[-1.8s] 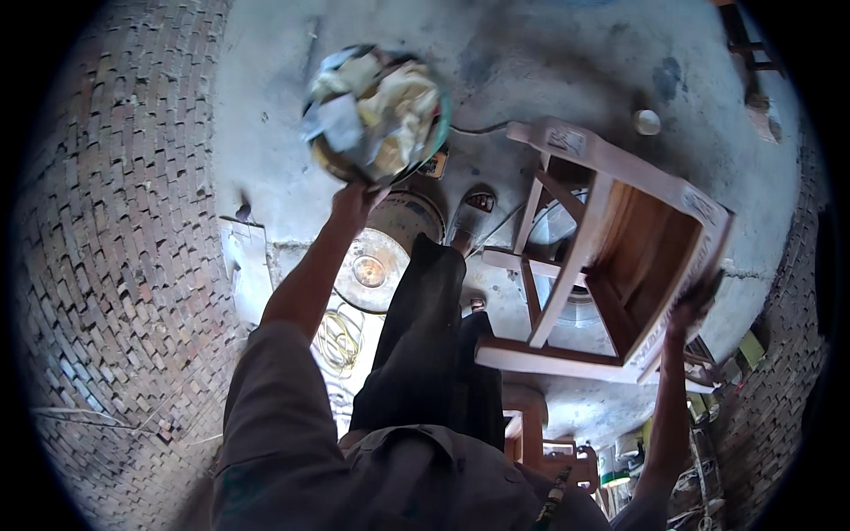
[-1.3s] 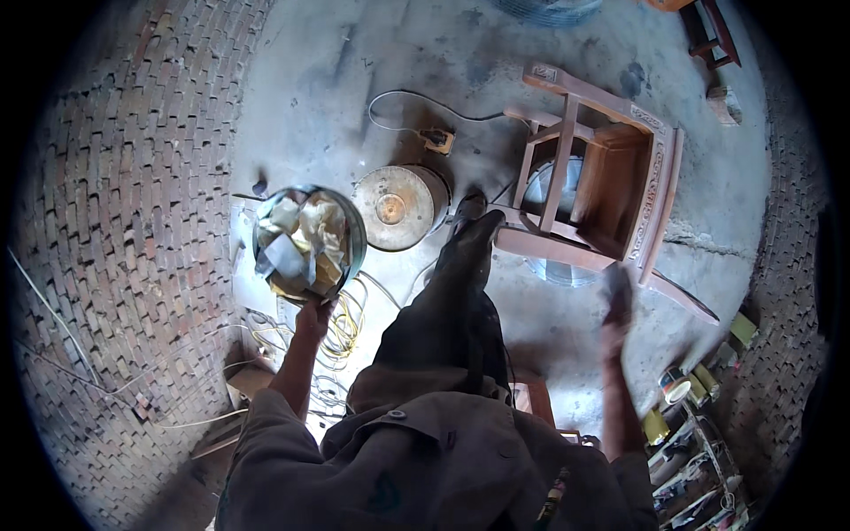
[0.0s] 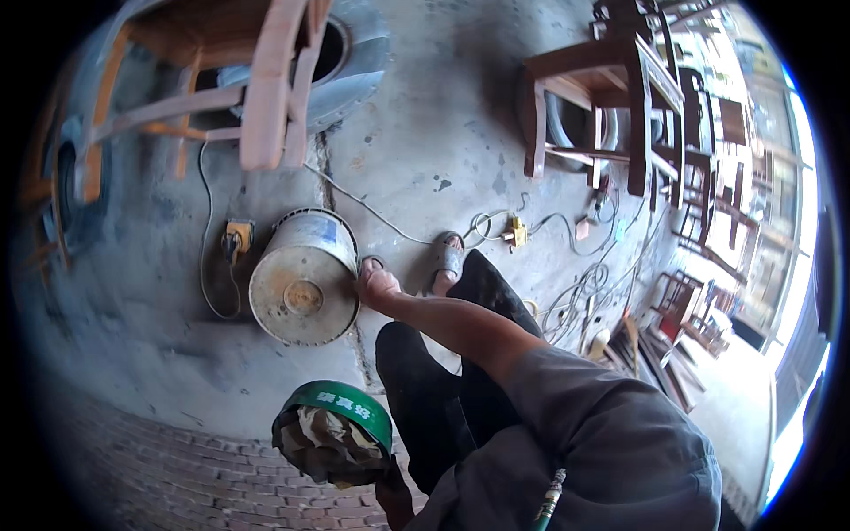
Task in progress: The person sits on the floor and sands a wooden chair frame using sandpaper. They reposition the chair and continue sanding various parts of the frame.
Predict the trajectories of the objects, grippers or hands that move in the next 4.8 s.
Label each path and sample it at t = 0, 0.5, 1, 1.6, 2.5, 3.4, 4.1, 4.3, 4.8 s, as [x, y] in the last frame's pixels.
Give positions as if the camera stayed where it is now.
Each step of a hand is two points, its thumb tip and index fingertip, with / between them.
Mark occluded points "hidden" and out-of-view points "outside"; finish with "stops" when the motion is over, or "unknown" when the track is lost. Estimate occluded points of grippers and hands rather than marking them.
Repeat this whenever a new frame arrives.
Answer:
green tub of sandpaper scraps: [335, 433] [289, 421] [302, 382] [361, 356] [475, 317] [468, 235] [420, 147] [398, 136] [439, 168]
dirty white plastic bucket: [305, 281] [302, 290] [495, 277] [613, 346] [600, 375] [589, 242] [588, 269] [587, 272] [588, 279]
flat metal scraper blade: hidden hidden hidden hidden hidden [573, 298] [571, 334] stops
left hand: [395, 465]/[391, 463] [349, 476]/[341, 471] [330, 465]/[327, 451] [375, 437]/[368, 416] [467, 403]/[454, 400] [480, 310]/[468, 304] [448, 212]/[446, 206] [440, 200]/[438, 195] [438, 212]/[438, 209]
right hand: [351, 283]/[363, 271] [340, 301]/[341, 299] [526, 332]/[518, 332] [596, 385]/[589, 386] [582, 406]/[574, 399] [581, 288]/[572, 287] [576, 325]/[566, 322] [577, 329]/[567, 327] [577, 333]/[566, 333]

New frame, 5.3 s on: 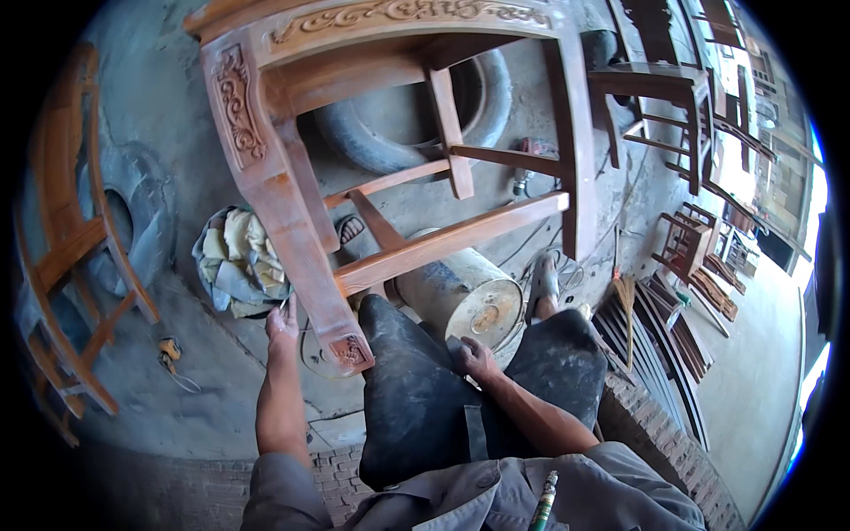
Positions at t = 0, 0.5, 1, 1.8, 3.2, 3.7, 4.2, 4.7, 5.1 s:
green tub of sandpaper scraps: [243, 260] [254, 278] [277, 291] [280, 302] [271, 275] [260, 270] [322, 353] [506, 389] [541, 336]
dirty white plastic bucket: [465, 300] [436, 259] [436, 259] [436, 259] [436, 259] [436, 259] hidden hidden hidden
flat metal scraper blade: [457, 352] [449, 322] [448, 301] hidden [440, 312] [412, 243] [451, 277] [477, 291] [484, 274]
left hand: [276, 307]/[283, 298] [285, 322]/[292, 312] [301, 368]/[301, 357] [291, 376]/[292, 365] [275, 363]/[277, 354] [244, 333]/[244, 321] [277, 370]/[272, 352] [354, 321]/[352, 311] [373, 299]/[372, 291]
right hand: [459, 347]/[456, 341] [461, 332]/[461, 325] [471, 301]/[467, 289] [504, 274]/[492, 263] [435, 299]/[422, 295] [414, 231]/[403, 228] [454, 261]/[448, 260] [479, 280]/[474, 273] [487, 256]/[477, 262]

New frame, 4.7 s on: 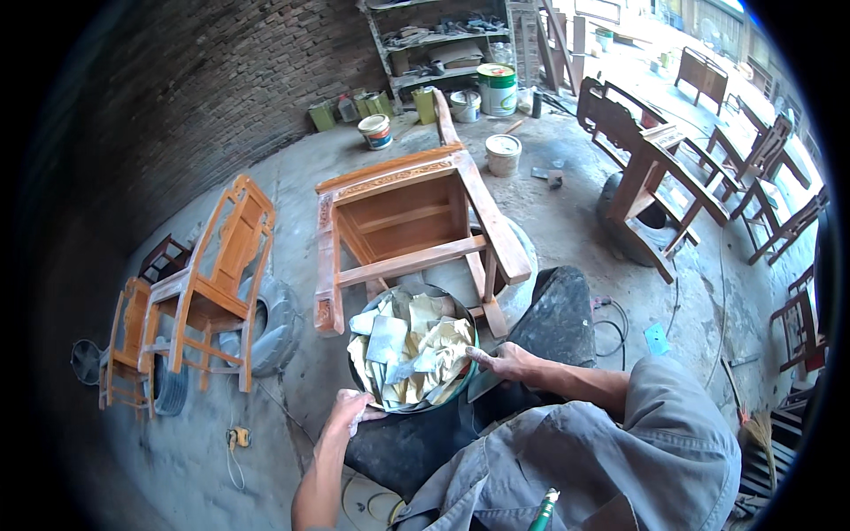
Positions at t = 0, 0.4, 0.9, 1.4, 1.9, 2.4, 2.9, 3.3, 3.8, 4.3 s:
green tub of sandpaper scraps: [412, 349] [447, 330] [506, 309] [573, 274] [608, 216] [571, 264] stops
flat metal scraper blade: [483, 382] [499, 377] [518, 379] [561, 338] [597, 263] [554, 300] [564, 307] [569, 292] [556, 277] hidden
green cigarette holder: [545, 511] [545, 511] [545, 511] [545, 511] [545, 511] [536, 443] [501, 385] [450, 387] [453, 403] hidden
left hand: [373, 396]/[378, 396] [391, 378]/[396, 379] [434, 323]/[428, 334] [466, 379]/[479, 364] [532, 335]/[593, 324] [575, 259]/[591, 274] [559, 305]/[556, 294] [502, 349]/[501, 334] [490, 367]/[487, 353] [489, 340]/[476, 312]
right hand: [468, 351]/[488, 375] [493, 351]/[495, 368] [523, 356]/[521, 366] [578, 328]/[565, 330] [609, 250]/[601, 253] [566, 294]/[562, 292] [563, 307]/[566, 313] [577, 294]/[581, 299] [566, 278]/[565, 279] [607, 247]/[607, 246]

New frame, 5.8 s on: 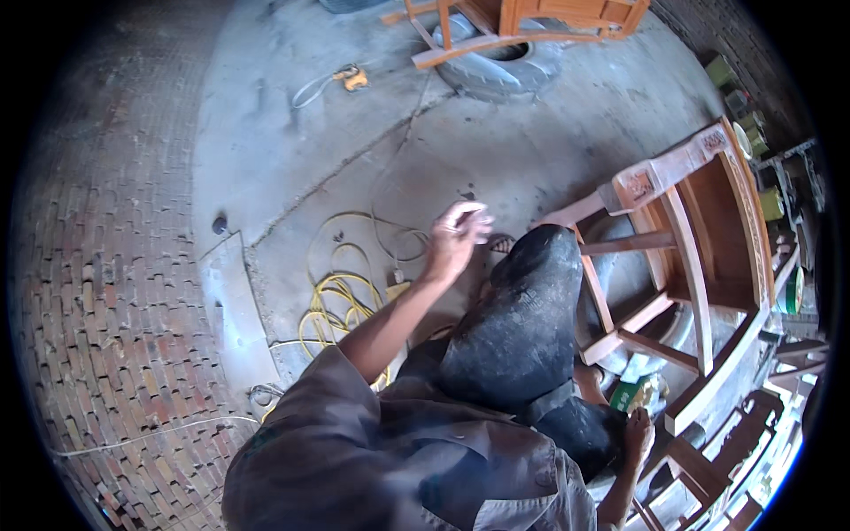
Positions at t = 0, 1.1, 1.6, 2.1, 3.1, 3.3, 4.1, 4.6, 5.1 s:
red electric drill with sanding pad: [615, 447] [615, 447] [615, 447] [615, 447] [615, 447] [615, 447] [615, 447] [605, 431] [598, 455]
left hand: [478, 217]/[482, 206] [478, 208]/[479, 206] [456, 143]/[457, 138] [436, 101]/[436, 99] [643, 453]/[645, 453] [625, 465]/[631, 451] [514, 237]/[517, 222] [525, 241]/[527, 230] [525, 243]/[523, 232]
right hand: [637, 412]/[636, 412] [648, 430]/[646, 425] [638, 425]/[638, 420] [644, 414]/[644, 412] [612, 451]/[633, 440] [620, 465]/[625, 459] [605, 417]/[600, 423] [551, 408]/[546, 419] [535, 431]/[536, 431]

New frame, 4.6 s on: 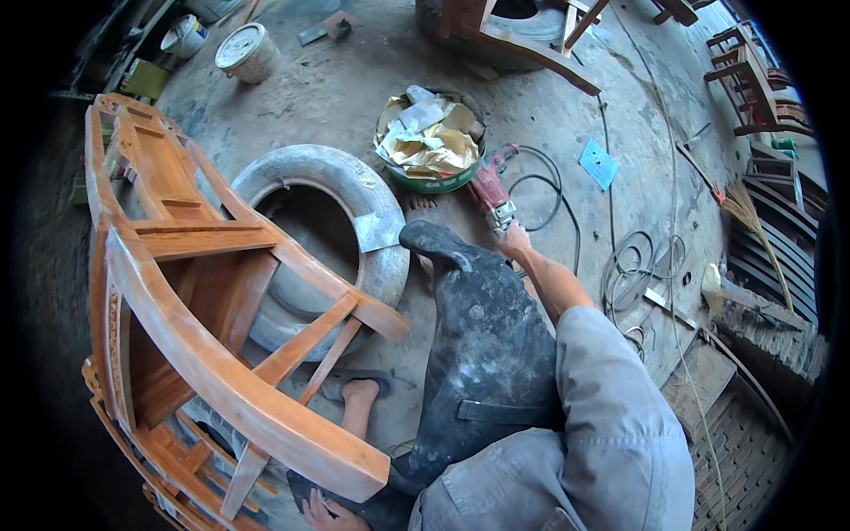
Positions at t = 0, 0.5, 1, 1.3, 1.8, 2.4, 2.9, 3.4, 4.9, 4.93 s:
green tub of sandpaper scraps: [430, 139] [430, 139] [449, 153] [481, 171] [479, 160] stops
red electric drill with sanding pad: [493, 196] [529, 225] [549, 205] stops
pale sheet of sandpaper: hidden hidden hidden hidden hidden hidden [449, 174] [448, 175] [482, 178] [486, 180]
left hand: [325, 498]/[317, 491] [326, 497]/[320, 492] [323, 496]/[317, 489] [324, 495]/[319, 488] [323, 496]/[316, 492] [322, 497]/[316, 495] [322, 498]/[315, 493] [326, 499]/[317, 495] [340, 481]/[327, 472] [351, 477]/[338, 466]
right hand: [495, 233]/[512, 227] [531, 250]/[530, 242] [469, 201]/[468, 197] [494, 229]/[494, 225] [484, 178]/[492, 157] [490, 188]/[491, 169] [464, 176]/[467, 176] [457, 177]/[471, 171] [517, 203]/[505, 182] [517, 208]/[505, 187]

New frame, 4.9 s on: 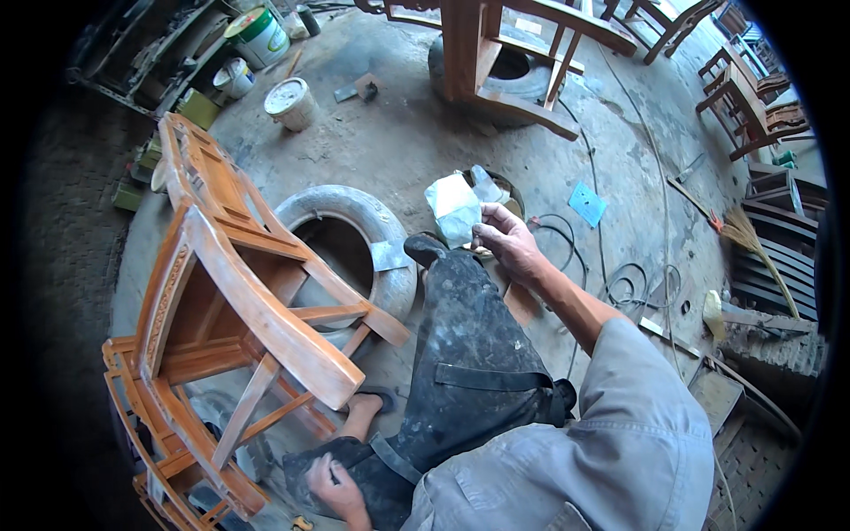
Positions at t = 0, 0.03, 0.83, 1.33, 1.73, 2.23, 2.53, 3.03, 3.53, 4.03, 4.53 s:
pale sheet of sandpaper: [453, 208] [454, 208] [390, 435] [380, 452] [407, 469] [365, 395] [296, 303] [389, 402] [297, 290] [249, 237] [216, 194]
left hand: [331, 468]/[321, 458] [341, 462]/[331, 452] [348, 458]/[349, 440] [380, 456]/[387, 451] [397, 460]/[405, 449] [185, 414]/[163, 423] [200, 400]/[180, 409] [199, 406]/[178, 415] [198, 403]/[178, 413] [201, 405]/[180, 415] [204, 411]/[184, 421]
right hand: [478, 225]/[471, 211] [476, 226]/[469, 213] [425, 433]/[418, 427] [406, 475]/[361, 447] [421, 492]/[366, 447] [393, 388]/[315, 378] [330, 333]/[277, 307] [395, 389]/[324, 378] [326, 310]/[271, 298] [267, 247]/[225, 240] [210, 210]/[199, 219]

